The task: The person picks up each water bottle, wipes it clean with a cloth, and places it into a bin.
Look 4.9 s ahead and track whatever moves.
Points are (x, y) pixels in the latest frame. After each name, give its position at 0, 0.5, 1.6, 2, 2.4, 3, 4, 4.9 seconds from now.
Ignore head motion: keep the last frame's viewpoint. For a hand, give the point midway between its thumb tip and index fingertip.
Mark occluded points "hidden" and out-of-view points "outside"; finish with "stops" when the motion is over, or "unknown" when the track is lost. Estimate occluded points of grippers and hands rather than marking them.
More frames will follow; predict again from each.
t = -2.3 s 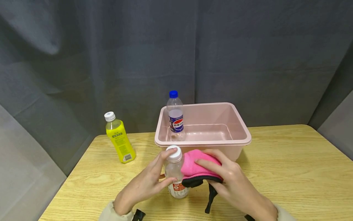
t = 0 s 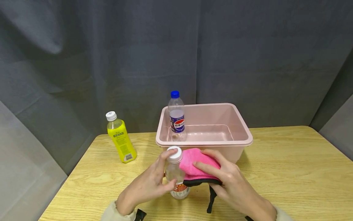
pink cloth with black edge: (199, 166) (198, 179) (199, 167) (199, 167) (198, 178) (197, 187) (207, 161) (202, 167)
right hand: (203, 170) (204, 185) (203, 171) (202, 171) (204, 183) (205, 191) (213, 163) (211, 170)

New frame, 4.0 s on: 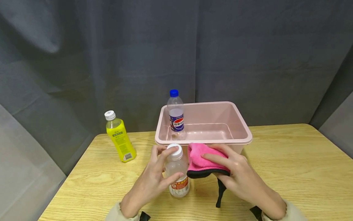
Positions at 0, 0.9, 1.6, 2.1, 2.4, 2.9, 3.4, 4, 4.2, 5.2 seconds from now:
pink cloth with black edge: (206, 160) (202, 165) (200, 183) (201, 177) (202, 162) (201, 165) (199, 185) (201, 179) (202, 163) (201, 174)
right hand: (213, 162) (210, 169) (209, 186) (208, 179) (206, 167) (207, 169) (208, 189) (207, 179) (206, 166) (206, 182)

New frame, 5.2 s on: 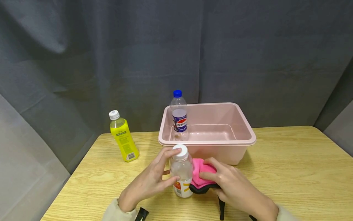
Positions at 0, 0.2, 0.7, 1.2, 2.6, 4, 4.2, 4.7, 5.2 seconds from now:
clear bottle with white cap and white-orange label: (182, 172) (182, 172) (183, 172) (182, 172) (182, 172) (179, 172) (173, 170) (164, 160) (176, 149)
pink cloth with black edge: (204, 174) (203, 185) (202, 184) (203, 164) (202, 186) (209, 176) (210, 178) (210, 180) (209, 181)
left hand: (185, 162) (185, 162) (185, 162) (185, 162) (185, 162) (178, 161) (168, 159) (149, 156) (157, 159)
right hand: (209, 183) (209, 189) (210, 188) (204, 169) (211, 190) (214, 176) (216, 177) (216, 179) (216, 181)

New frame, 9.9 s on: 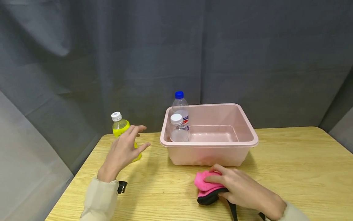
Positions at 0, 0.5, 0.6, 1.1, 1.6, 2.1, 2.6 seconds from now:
yellow bottle with white cap: (121, 130) (121, 130) (121, 130) (121, 130) (125, 138) (133, 144) hidden
left hand: (154, 137) (136, 135) (132, 135) (124, 132) (126, 130) (136, 136) unknown

